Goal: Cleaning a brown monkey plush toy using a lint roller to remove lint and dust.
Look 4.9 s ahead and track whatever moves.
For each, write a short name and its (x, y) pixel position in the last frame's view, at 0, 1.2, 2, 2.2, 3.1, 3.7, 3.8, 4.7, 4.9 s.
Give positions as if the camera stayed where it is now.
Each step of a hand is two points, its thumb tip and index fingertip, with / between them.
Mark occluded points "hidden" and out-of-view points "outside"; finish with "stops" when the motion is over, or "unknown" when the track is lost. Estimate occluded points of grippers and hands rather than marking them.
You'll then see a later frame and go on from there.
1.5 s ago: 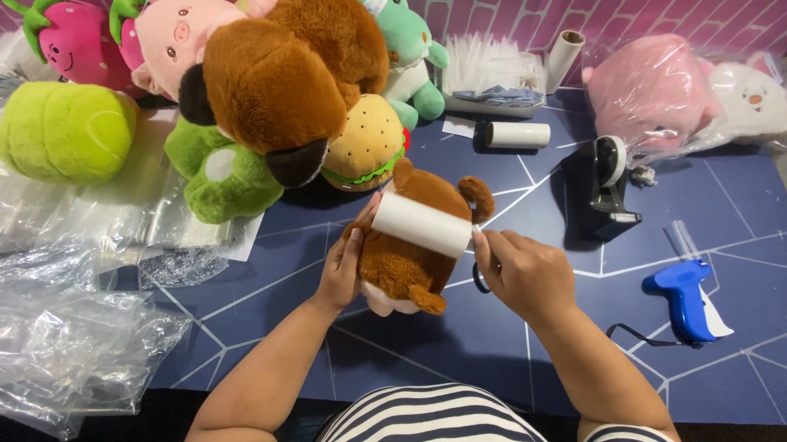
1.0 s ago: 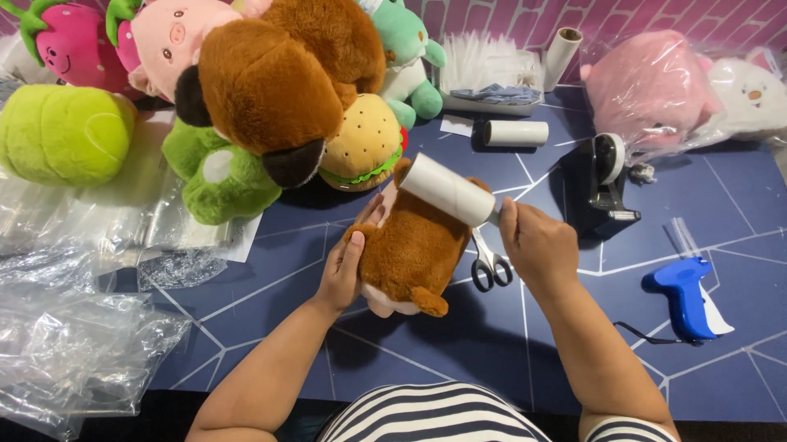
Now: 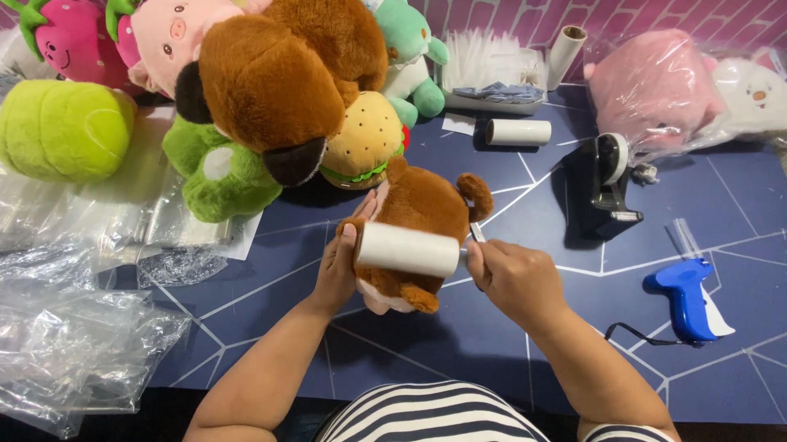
brown monkey plush toy: (411, 237) (413, 245) (414, 242) (410, 240) (394, 232) (395, 226) stops
white lint roller with handle: (411, 250) (445, 193) (444, 192) (418, 233) (428, 211) (418, 225) (446, 187) (463, 175) (478, 166)
left hand: (350, 226)/(373, 199) (365, 234)/(389, 209) (359, 232)/(384, 207) (348, 220)/(373, 201) (324, 217)/(349, 213) (330, 222)/(352, 216) (332, 219)/(352, 214) (330, 228)/(339, 219) (302, 227)/(305, 186)
right hand: (467, 246)/(482, 265) (498, 215)/(507, 225) (494, 213)/(502, 225) (474, 239)/(484, 257) (487, 228)/(489, 238) (476, 231)/(479, 256) (500, 204)/(492, 232) (494, 208)/(464, 233) (506, 198)/(478, 225)

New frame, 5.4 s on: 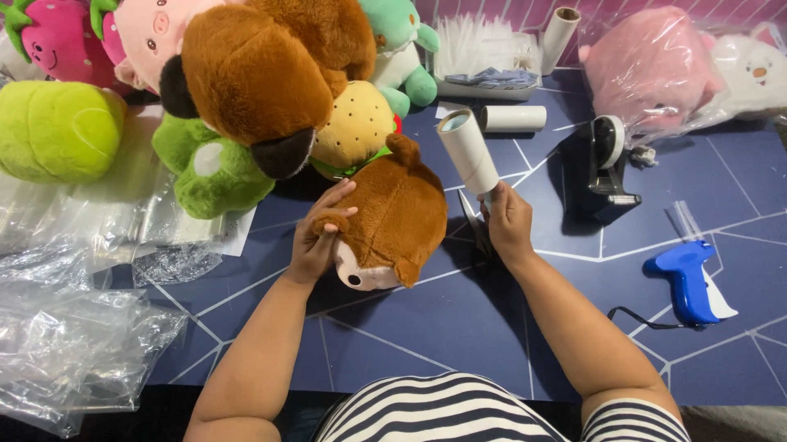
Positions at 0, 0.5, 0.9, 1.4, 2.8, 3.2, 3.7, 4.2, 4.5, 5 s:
brown monkey plush toy: (385, 219) (377, 221) (374, 209) (370, 206) (374, 213) (380, 219) (376, 212) (378, 208) (370, 208) (372, 209)
white lint roller with handle: (469, 153) (425, 199) (446, 171) (403, 228) (435, 204) (434, 175) (442, 173) (376, 266) (447, 175) (433, 223)
left hand: (335, 227)/(356, 207) (303, 208)/(335, 208) (308, 198)/(345, 187) (307, 207)/(327, 198) (313, 207)/(334, 205) (313, 208)/(333, 202) (303, 214)/(325, 198) (293, 207)/(319, 213) (301, 206)/(324, 206) (306, 206)/(325, 197)
right hand: (503, 182)/(481, 202) (468, 218)/(466, 229) (491, 204)/(476, 224) (452, 233)/(444, 246) (462, 233)/(446, 252) (462, 215)/(457, 214) (474, 213)/(466, 211) (418, 272)/(421, 258) (474, 215)/(468, 218) (466, 248)/(456, 242)

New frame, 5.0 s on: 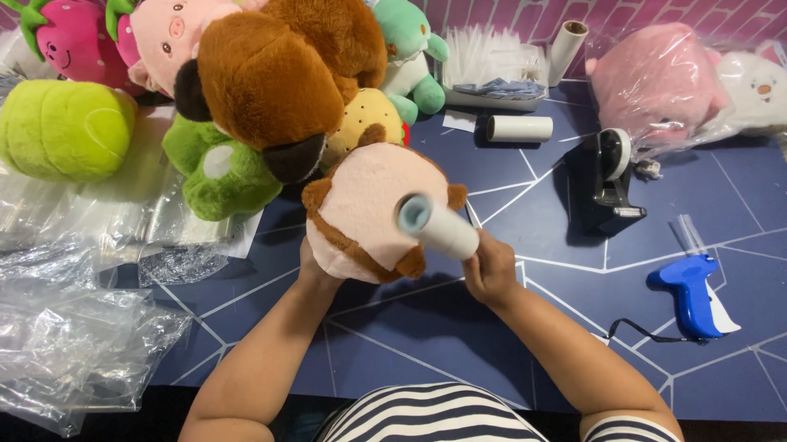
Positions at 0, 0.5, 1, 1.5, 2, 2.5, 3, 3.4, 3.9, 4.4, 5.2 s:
brown monkey plush toy: (378, 211) (377, 208) (377, 214) (383, 219) (382, 219) (395, 234) (395, 226) (417, 242) (411, 245) (395, 229) (387, 225)
white lint roller with handle: (439, 227) (397, 262) (434, 197) (459, 182) (414, 242) (450, 185) (417, 242) (465, 170) (457, 177) (421, 222) (457, 171)
left hand: (312, 207)/(331, 199) (306, 212)/(322, 199) (304, 211)/(317, 195) (308, 201)/(336, 188) (302, 203)/(333, 195) (395, 265)/(387, 249) (380, 245)/(354, 202) (392, 283)/(356, 191) (350, 204)/(376, 211) (325, 220)/(350, 230) (309, 214)/(339, 223)
right hand: (471, 252)/(461, 246) (438, 267)/(442, 256) (463, 229)/(466, 233) (485, 220)/(478, 226) (451, 255)/(449, 254) (478, 220)/(477, 230) (456, 255)/(465, 260) (494, 204)/(479, 211) (496, 203)/(508, 228) (478, 235)/(488, 259) (502, 198)/(492, 222)

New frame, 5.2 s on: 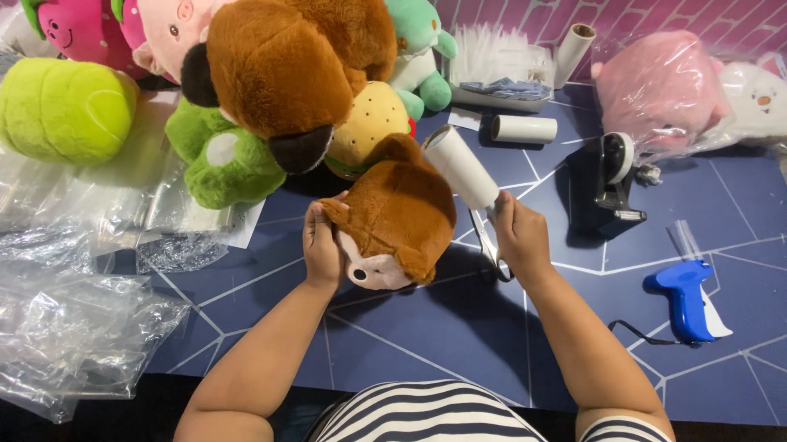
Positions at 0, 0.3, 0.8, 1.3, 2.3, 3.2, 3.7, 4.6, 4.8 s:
brown monkey plush toy: (392, 219) (385, 216) (404, 230) (410, 230) (402, 228) (428, 245) (429, 237) (425, 213) (428, 222)
white lint roller with handle: (462, 168) (439, 193) (453, 182) (419, 238) (454, 181) (451, 208) (485, 193) (464, 203) (497, 163)
left hand: (314, 205)/(344, 215) (308, 201)/(337, 212) (342, 219)/(356, 231) (356, 235)/(361, 236) (338, 193)/(358, 197) (379, 214)/(384, 223) (380, 211)/(380, 213) (375, 187)/(394, 151) (374, 202)/(393, 163)
right hand: (506, 197)/(495, 220) (484, 217)/(478, 239) (504, 203)/(510, 233) (473, 247)/(494, 276) (499, 210)/(506, 234) (498, 231)/(511, 258) (533, 218)/(529, 238) (517, 204)/(524, 223) (551, 187)/(548, 213)

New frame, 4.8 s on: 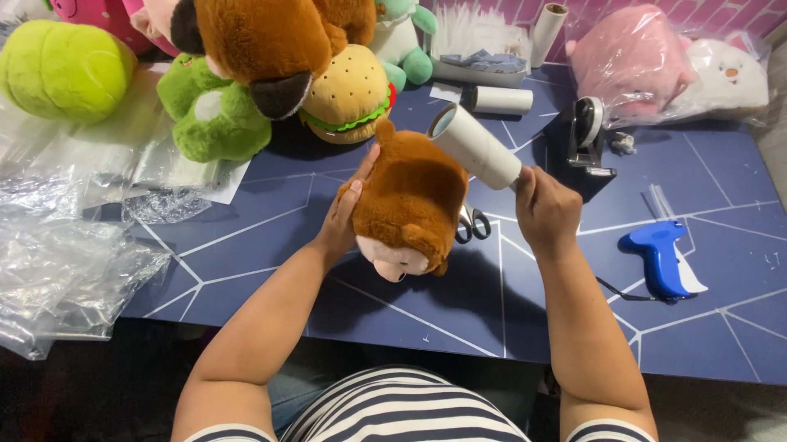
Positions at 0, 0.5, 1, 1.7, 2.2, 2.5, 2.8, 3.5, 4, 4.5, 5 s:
brown monkey plush toy: (408, 203) (420, 229) (424, 234) (422, 242) (423, 238) (423, 234) (419, 234) (415, 231) (400, 223) (390, 209) (385, 208)
white lint roller with handle: (476, 147) (483, 196) (478, 216) (474, 190) (432, 251) (441, 237) (445, 172) (450, 163) (448, 158) (397, 205) (403, 184)
left hand: (354, 181)/(374, 144) (368, 211)/(388, 173) (374, 222)/(391, 178) (371, 233)/(392, 193) (369, 229)/(391, 188) (366, 227)/(385, 186) (362, 222)/(381, 180) (359, 213)/(377, 171) (339, 193)/(365, 170) (331, 193)/(344, 181) (337, 201)/(334, 194)
right hand: (527, 170)/(525, 197) (539, 213)/(533, 229) (540, 212)/(539, 235) (547, 197)/(574, 236) (501, 243)/(536, 269) (516, 227)/(528, 241) (503, 176)/(522, 204) (509, 169)/(527, 201) (509, 172)/(520, 208) (459, 208)/(474, 238) (459, 197)/(468, 226)

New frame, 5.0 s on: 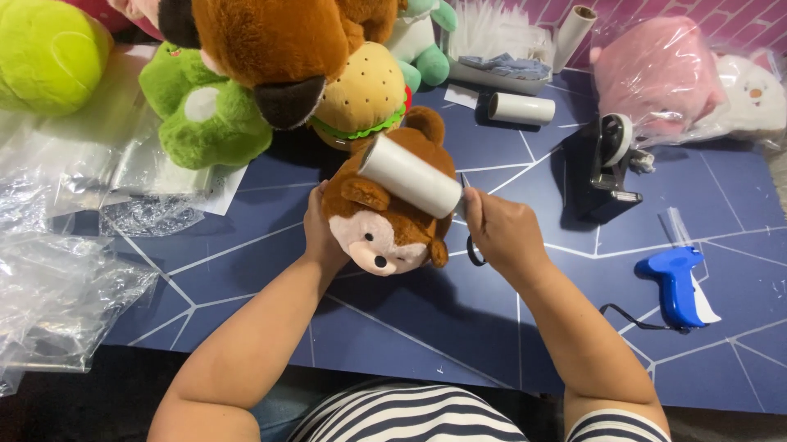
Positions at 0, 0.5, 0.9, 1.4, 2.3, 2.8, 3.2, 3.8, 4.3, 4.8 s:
brown monkey plush toy: (391, 201) (390, 203) (392, 206) (393, 203) (396, 204) (398, 213) (397, 208) (393, 207) (402, 215) (392, 212)
white lint roller with handle: (412, 177) (436, 145) (432, 154) (412, 183) (440, 148) (450, 137) (405, 196) (406, 189) (457, 141) (461, 168)
left hand: (341, 193)/(338, 184) (322, 182)/(345, 185) (323, 172)/(345, 168) (329, 178)/(349, 177) (334, 173)/(359, 146) (343, 174)/(373, 141) (334, 174)/(357, 145) (330, 173)/(353, 146) (340, 179)/(366, 151) (329, 175)/(353, 151)
right hand: (471, 193)/(479, 224) (488, 170)/(486, 197) (489, 176)/(487, 202) (480, 191)/(485, 224) (491, 168)/(495, 200) (502, 162)/(503, 195) (469, 191)/(471, 223) (469, 194)/(468, 216) (504, 159)/(503, 184) (512, 163)/(515, 199)

